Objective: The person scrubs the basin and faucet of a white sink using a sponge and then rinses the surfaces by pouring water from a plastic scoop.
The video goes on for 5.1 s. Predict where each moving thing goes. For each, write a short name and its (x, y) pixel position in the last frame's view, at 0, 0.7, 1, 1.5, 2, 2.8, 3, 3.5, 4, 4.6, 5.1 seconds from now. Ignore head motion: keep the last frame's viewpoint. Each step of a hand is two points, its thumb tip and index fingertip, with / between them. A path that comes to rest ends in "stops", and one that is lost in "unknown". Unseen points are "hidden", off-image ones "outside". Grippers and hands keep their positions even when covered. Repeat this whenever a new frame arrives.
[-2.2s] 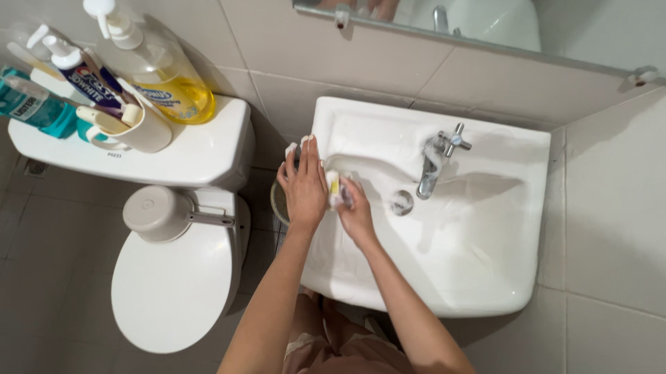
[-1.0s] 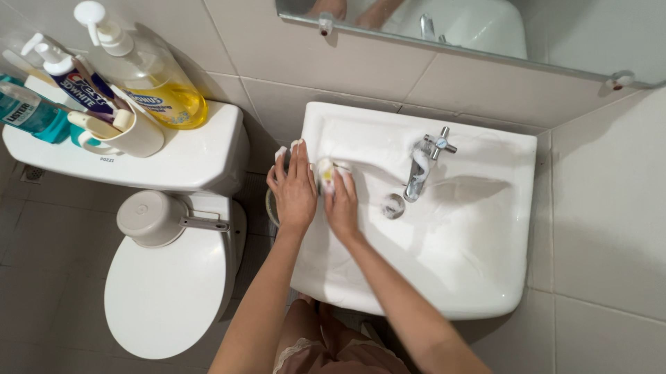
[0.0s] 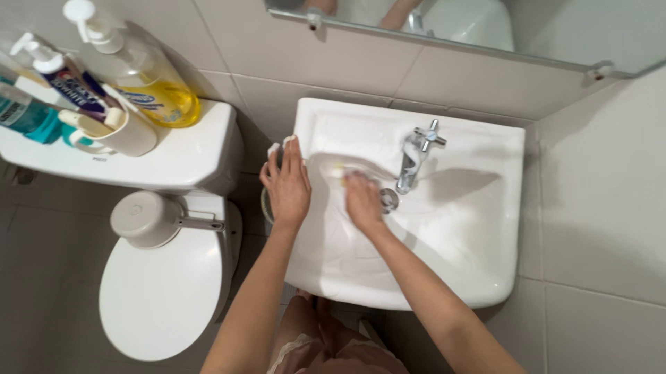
yellow sponge: (344, 173) (372, 198) (414, 191) (380, 193) (386, 205) (388, 194) (391, 196) (377, 207) (362, 202) (404, 205) (385, 196)
right hand: (350, 195)/(349, 175) (376, 213)/(372, 202) (392, 210)/(391, 204) (378, 206)/(373, 197) (389, 220)/(383, 211) (388, 200)/(389, 196) (396, 207)/(395, 194) (369, 213)/(374, 206) (355, 210)/(368, 197) (411, 216)/(409, 211) (388, 213)/(386, 193)

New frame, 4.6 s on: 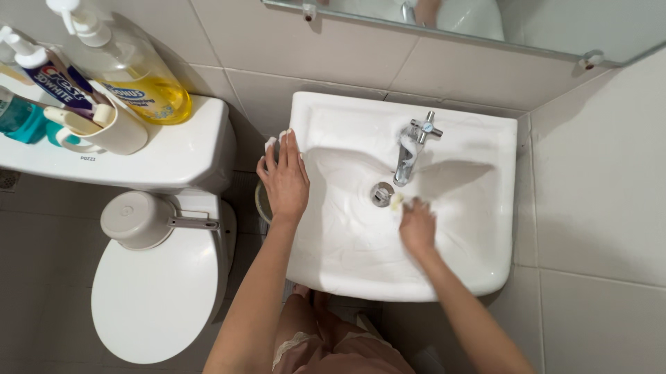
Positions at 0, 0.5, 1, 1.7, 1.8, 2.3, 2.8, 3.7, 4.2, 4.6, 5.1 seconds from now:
yellow sponge: (400, 203) (381, 193) (391, 194) (411, 194) (419, 198) (402, 206) (387, 188) (355, 201) (380, 222) (401, 194) (387, 217)
right hand: (407, 214)/(405, 209) (384, 211)/(382, 190) (390, 208)/(399, 181) (405, 207)/(413, 182) (415, 217)/(424, 193) (397, 220)/(401, 201) (388, 205)/(382, 192) (350, 213)/(367, 197) (393, 230)/(386, 213) (407, 199)/(396, 186) (399, 231)/(384, 210)

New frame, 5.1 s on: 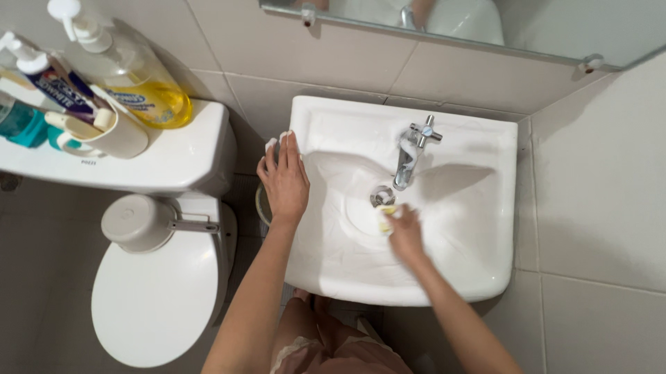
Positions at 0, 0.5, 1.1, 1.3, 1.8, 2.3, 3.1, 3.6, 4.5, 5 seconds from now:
yellow sponge: (387, 218) (366, 212) (375, 223) (379, 226) (359, 219) (406, 198) (335, 175) (428, 180) (382, 258) (403, 249)
right hand: (399, 232)/(384, 211) (372, 221)/(373, 198) (381, 223)/(381, 210) (386, 206)/(393, 196) (362, 237)/(366, 218) (417, 207)/(409, 195) (347, 190)/(337, 176) (430, 192)/(426, 185) (397, 262)/(382, 258) (408, 255)/(403, 247)

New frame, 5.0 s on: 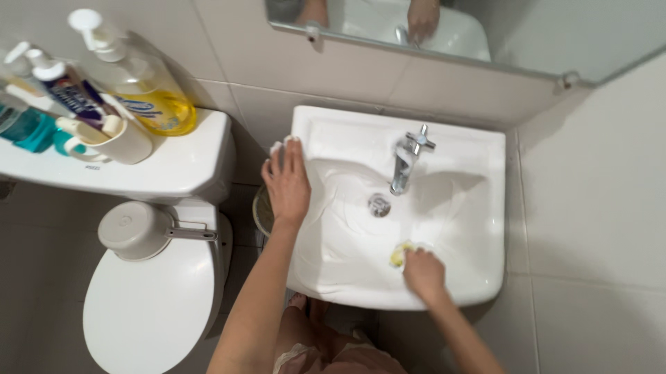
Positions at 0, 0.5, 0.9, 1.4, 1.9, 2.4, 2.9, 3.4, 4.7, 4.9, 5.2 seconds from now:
yellow sponge: (402, 255) (359, 236) (371, 238) (371, 238) (371, 238) (371, 238) (371, 238) (371, 238) (371, 238) (380, 237) (393, 234)
beige plastic water scoop: (135, 231) (135, 231) (135, 231) (135, 231) (135, 231) (135, 231) (107, 255) (85, 268) (609, 298) (557, 256) (509, 242)
left hand: (297, 169)/(295, 139) (296, 210)/(302, 173) (278, 228)/(240, 205) (193, 253)/(169, 247) (120, 283)/(111, 275) (96, 307)/(101, 297) (109, 304)/(116, 293) (113, 311)/(119, 304) (388, 228)/(380, 192) (420, 255)/(401, 210) (408, 265)/(398, 214)
right hand: (407, 261)/(402, 254) (371, 243)/(368, 227) (357, 223)/(352, 202) (280, 225)/(258, 219) (178, 254)/(167, 251) (173, 259)/(167, 258) (163, 272)/(170, 256) (167, 294)/(179, 277) (624, 321)/(559, 311) (568, 285)/(525, 277) (525, 262)/(509, 245)

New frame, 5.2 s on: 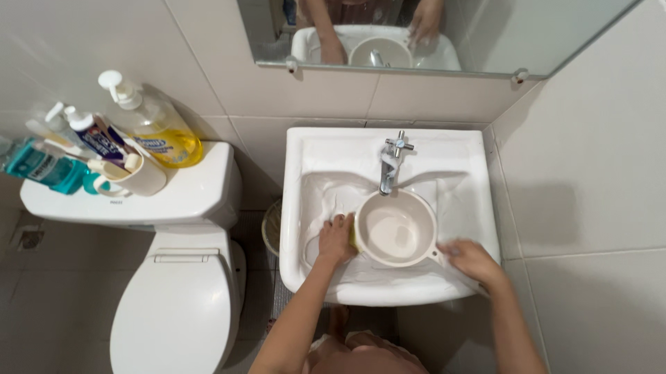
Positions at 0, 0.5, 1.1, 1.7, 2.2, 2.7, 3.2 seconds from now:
yellow sponge: (353, 236) (361, 224) (349, 133) stops
beige plastic water scoop: (396, 228) (437, 215) stops
chrome cross-shaped faucet handle: (400, 143) (400, 143) (400, 143) (432, 144) stops
left hand: (355, 258)/(350, 216) (359, 245)/(344, 213) (348, 155)/(333, 120) (396, 198)/(397, 189) (399, 199)/(404, 187) (362, 206)/(361, 194) (397, 205)/(402, 202)
right hand: (448, 258)/(440, 245) (439, 219)/(435, 199) (443, 179)/(458, 158) (433, 150)/(435, 131) (427, 201)/(424, 191) (383, 202)/(377, 196) (398, 196)/(392, 207)

